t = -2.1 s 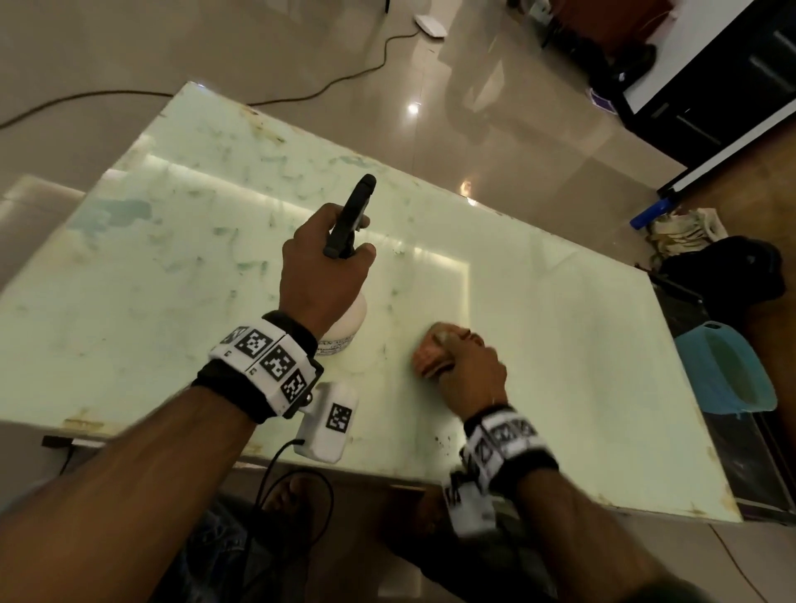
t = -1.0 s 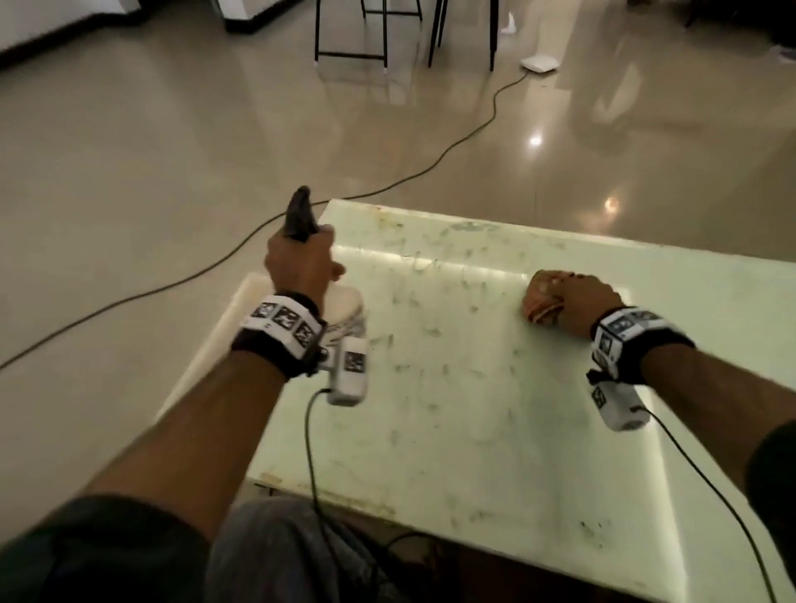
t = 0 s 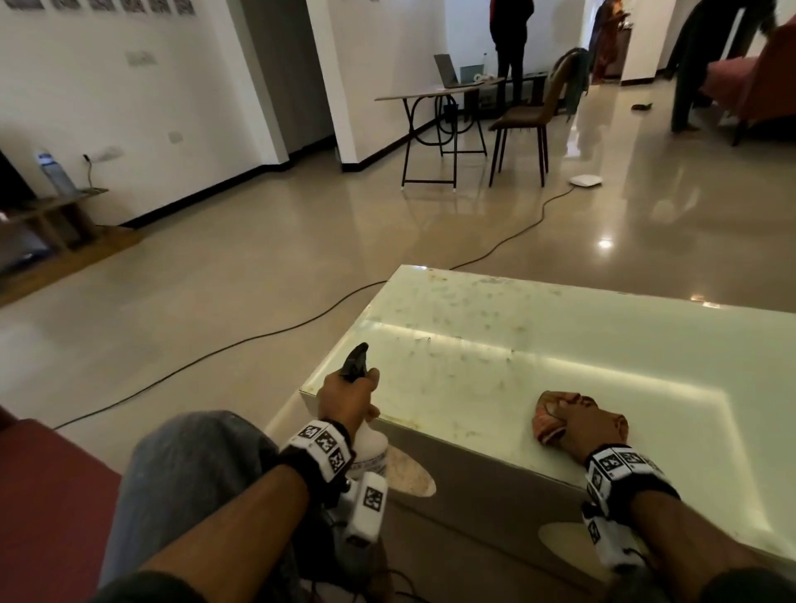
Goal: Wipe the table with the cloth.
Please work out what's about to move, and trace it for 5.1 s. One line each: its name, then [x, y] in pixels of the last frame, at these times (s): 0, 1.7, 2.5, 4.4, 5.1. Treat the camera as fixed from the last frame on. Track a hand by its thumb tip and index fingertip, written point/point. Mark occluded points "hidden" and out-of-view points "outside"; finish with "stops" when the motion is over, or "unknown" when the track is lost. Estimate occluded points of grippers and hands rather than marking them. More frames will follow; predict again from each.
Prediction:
white spray bottle with black trigger: [361, 423] [367, 350] [366, 359] [368, 352] [366, 360]
orange checked cloth: [556, 416] [527, 314] [502, 462] [501, 322] [487, 444]
left hand: [375, 372]/[370, 372] [381, 311]/[390, 331] [387, 319]/[385, 310] [382, 313]/[388, 320] [384, 319]/[385, 312]
right hand: [551, 413]/[552, 398] [531, 322]/[532, 315] [500, 462]/[490, 459] [504, 332]/[504, 324] [478, 466]/[467, 429]

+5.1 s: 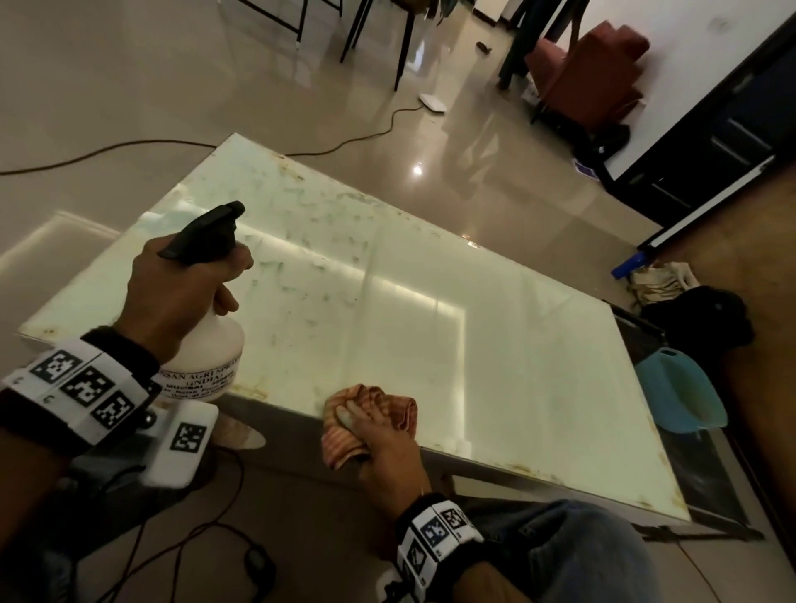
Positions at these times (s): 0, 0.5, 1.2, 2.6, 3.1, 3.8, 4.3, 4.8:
white spray bottle with black trigger: [205, 317] [204, 321] [207, 308] [196, 311] [188, 300] [176, 284] [185, 307] [184, 308]
orange checked cloth: [363, 420] [423, 406] [412, 351] [356, 292] [372, 202] [347, 268] [320, 406] [373, 406]
left hand: [250, 249]/[249, 235] [246, 252]/[245, 242] [251, 243]/[250, 230] [229, 243]/[232, 243] unknown
right hand: [351, 447]/[340, 401] [424, 414]/[414, 394] [424, 371]/[415, 344] [361, 297]/[367, 279] [374, 205]/[376, 206] [351, 280]/[347, 265] [297, 435]/[302, 390] [378, 423]/[366, 395]

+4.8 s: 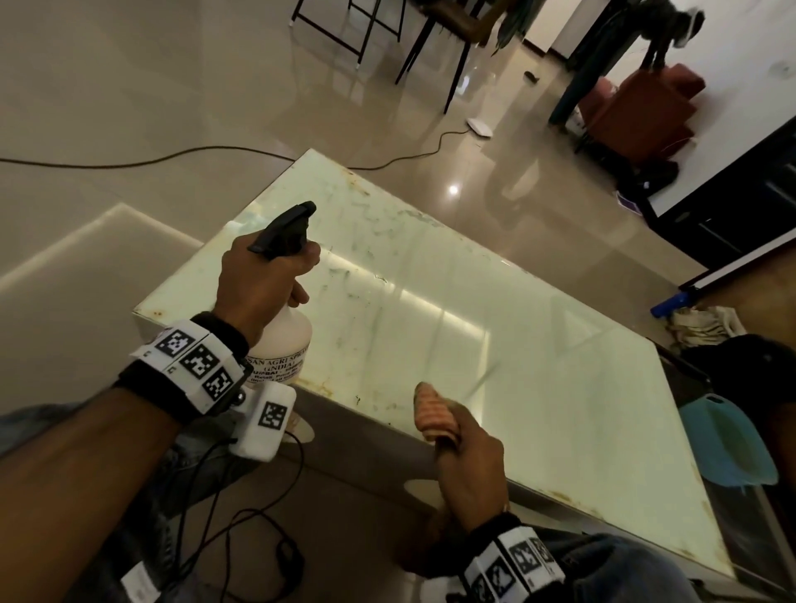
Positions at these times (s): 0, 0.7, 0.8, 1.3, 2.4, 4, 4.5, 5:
white spray bottle with black trigger: [284, 306] [289, 296] [286, 299] [287, 291] [286, 292] hidden [285, 279] [281, 295]
orange checked cloth: [434, 415] [331, 400] [317, 396] [435, 373] [473, 376] hidden [399, 250] [372, 398]
left hand: [313, 245]/[309, 245] [324, 234]/[318, 233] [321, 240]/[315, 235] [323, 231]/[318, 232] [318, 233]/[321, 232] unknown
right hand: [438, 432]/[428, 404] [323, 426]/[327, 396] [310, 416]/[317, 391] [439, 385]/[436, 371] [478, 406]/[484, 369] unknown

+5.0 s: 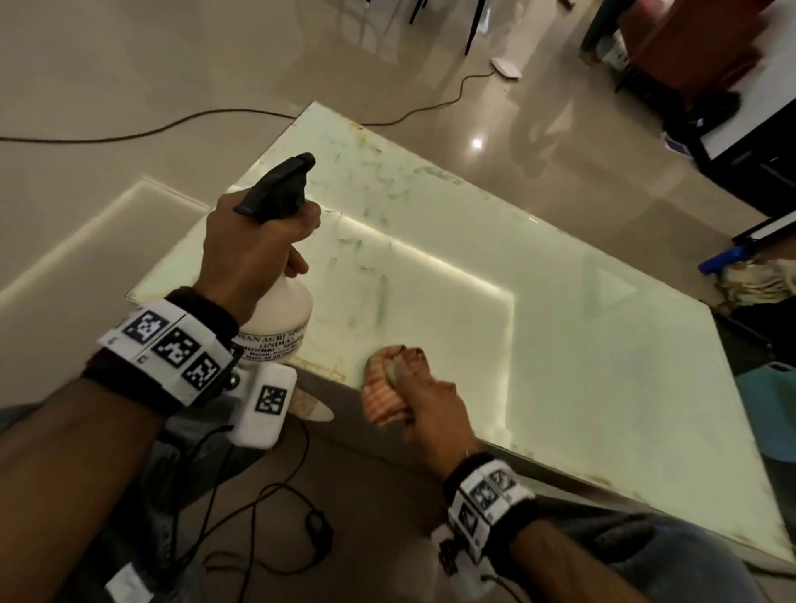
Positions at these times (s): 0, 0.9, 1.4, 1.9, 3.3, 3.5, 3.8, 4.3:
white spray bottle with black trigger: [276, 276] [274, 273] [263, 261] [251, 248] [234, 254] [232, 252] [218, 245] [214, 241]
orange checked cloth: [389, 383] [390, 311] [414, 180] [399, 179] [353, 301] [370, 241] [391, 174] [385, 161]
right hand: [396, 413]/[388, 359] [390, 331]/[390, 292] [418, 183]/[423, 183] [409, 187]/[405, 171] [358, 317]/[346, 277] [372, 254]/[370, 226] [397, 179]/[394, 170] [397, 170]/[391, 156]

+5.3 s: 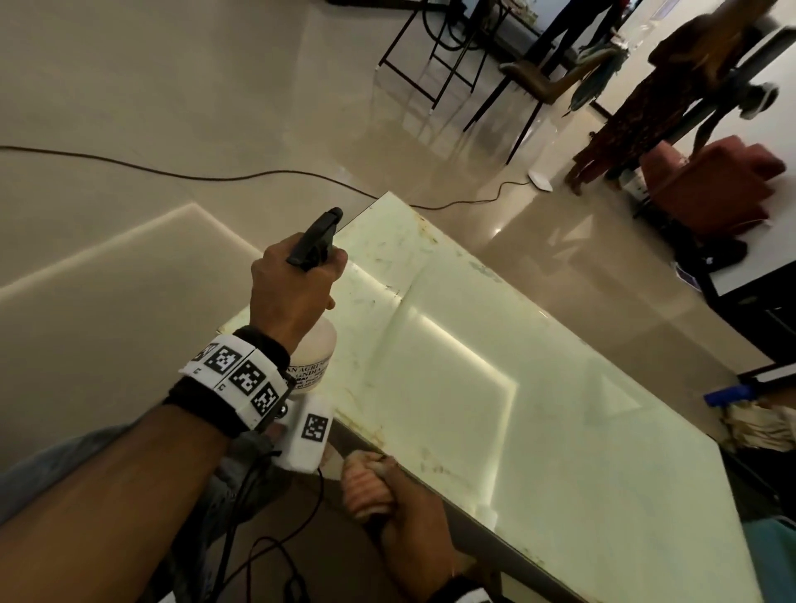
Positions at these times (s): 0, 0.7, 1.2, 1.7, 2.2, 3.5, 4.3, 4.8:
white spray bottle with black trigger: [311, 313] [308, 304] [302, 299] [297, 294] [299, 293] hidden hidden [272, 287]
orange checked cloth: [367, 485] [361, 359] [420, 254] [422, 240] [341, 328] [422, 264] [402, 234] [331, 306]
right hand: [373, 506]/[359, 483] [368, 366]/[357, 340] [430, 263]/[425, 249] [431, 247]/[429, 241] [346, 342]/[332, 308] [428, 271]/[429, 265] [409, 243]/[406, 227] [337, 323]/[322, 287]

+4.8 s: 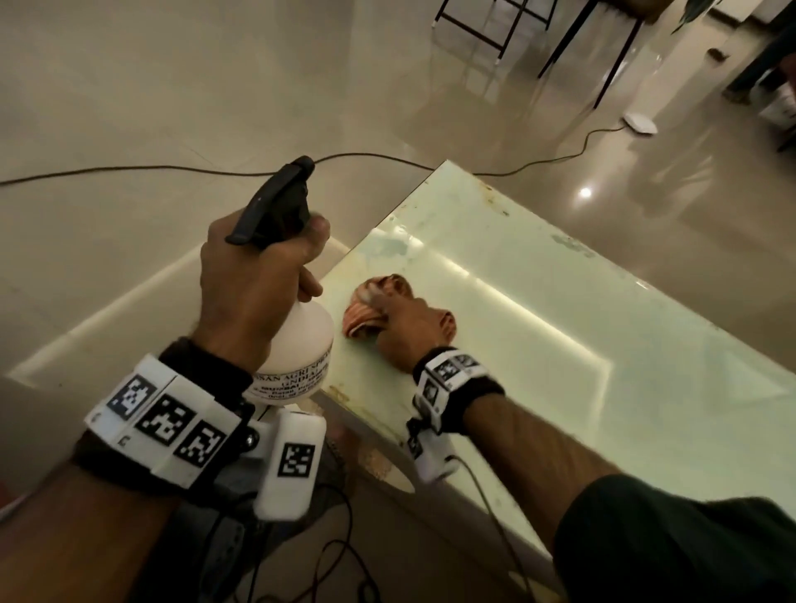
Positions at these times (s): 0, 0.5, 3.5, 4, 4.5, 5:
white spray bottle with black trigger: [289, 298] [299, 305] [278, 296] [267, 286] [257, 276] [251, 290]
orange checked cloth: [377, 306] [381, 451] [386, 279] [455, 186] [376, 235] [350, 261]
right hand: [384, 326]/[366, 284] [378, 459]/[364, 439] [403, 299]/[376, 259] [460, 191]/[460, 185] [387, 239]/[381, 229] [374, 268]/[348, 261]

